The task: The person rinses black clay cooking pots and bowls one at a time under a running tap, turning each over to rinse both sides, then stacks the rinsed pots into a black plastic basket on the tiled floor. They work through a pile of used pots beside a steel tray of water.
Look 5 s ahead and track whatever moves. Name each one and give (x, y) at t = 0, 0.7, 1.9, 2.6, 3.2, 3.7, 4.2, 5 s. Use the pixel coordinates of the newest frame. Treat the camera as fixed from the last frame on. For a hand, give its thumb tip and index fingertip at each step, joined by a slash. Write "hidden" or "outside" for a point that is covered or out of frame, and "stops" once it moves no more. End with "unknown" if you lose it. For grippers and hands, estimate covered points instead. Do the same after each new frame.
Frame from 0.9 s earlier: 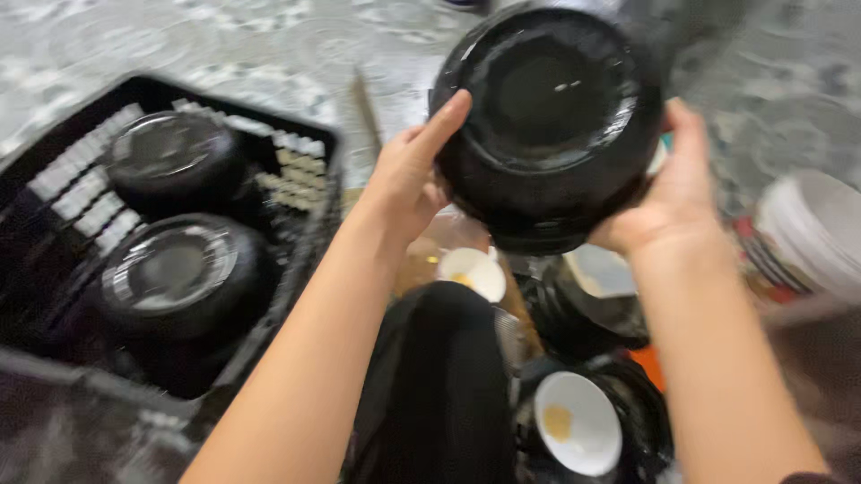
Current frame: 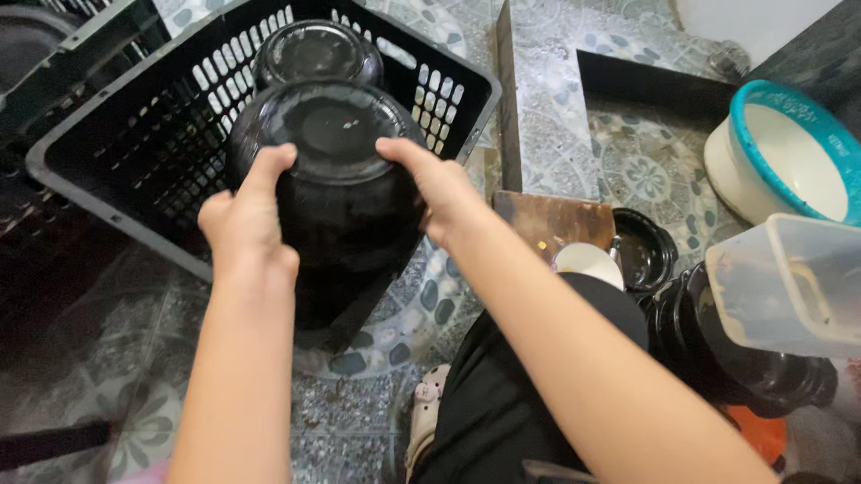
black clay pot: (330, 168) (398, 216) (224, 131) (242, 183) (261, 206) (237, 210) (237, 210) hidden
left hand: (287, 147)/(271, 157) (318, 169)/(334, 161) (236, 105)/(213, 122) (244, 136)/(235, 160) (271, 151)/(248, 164) (360, 113)/(329, 110) (636, 210)/(587, 160) (699, 462)/(680, 424)
right hand: (383, 139)/(375, 152) (469, 145)/(439, 141) (235, 79)/(248, 99) (240, 107)/(211, 136) (277, 168)/(283, 147) (361, 161)/(364, 121) (625, 244)/(635, 224) outside

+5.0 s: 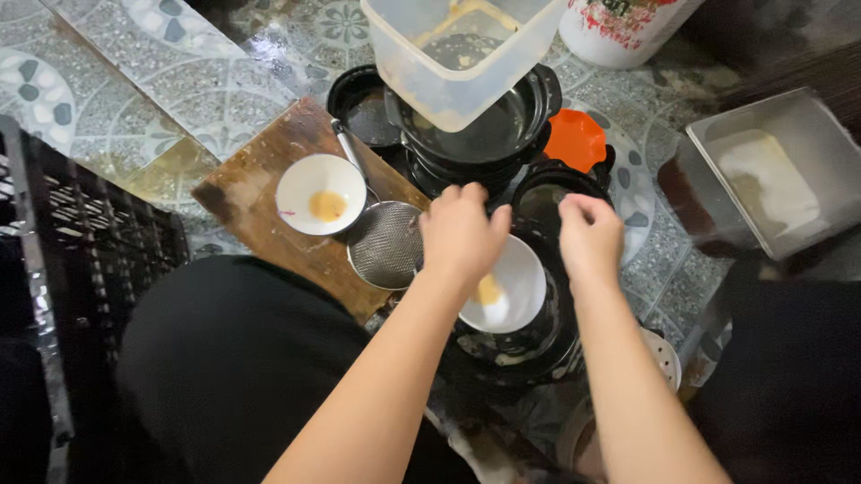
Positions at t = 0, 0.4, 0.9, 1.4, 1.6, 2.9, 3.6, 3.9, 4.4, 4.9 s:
small black clay pot: (554, 204) (554, 204) (554, 204) (613, 198) (747, 191) outside outside outside (852, 209) (857, 205)
left hand: (506, 210)/(481, 195) (551, 216)/(530, 202) (534, 250)/(506, 245) (568, 254)/(535, 233) (638, 229)/(596, 214) (716, 193)/(687, 215) (757, 233)/(729, 247) (743, 225)/(710, 231) (713, 215)/(672, 213) (687, 203)/(657, 212)
right hand: (566, 201)/(568, 199) (576, 269)/(572, 257) (544, 292)/(541, 286) (607, 191)/(601, 195) (772, 138)/(740, 155) outside outside outside outside outside

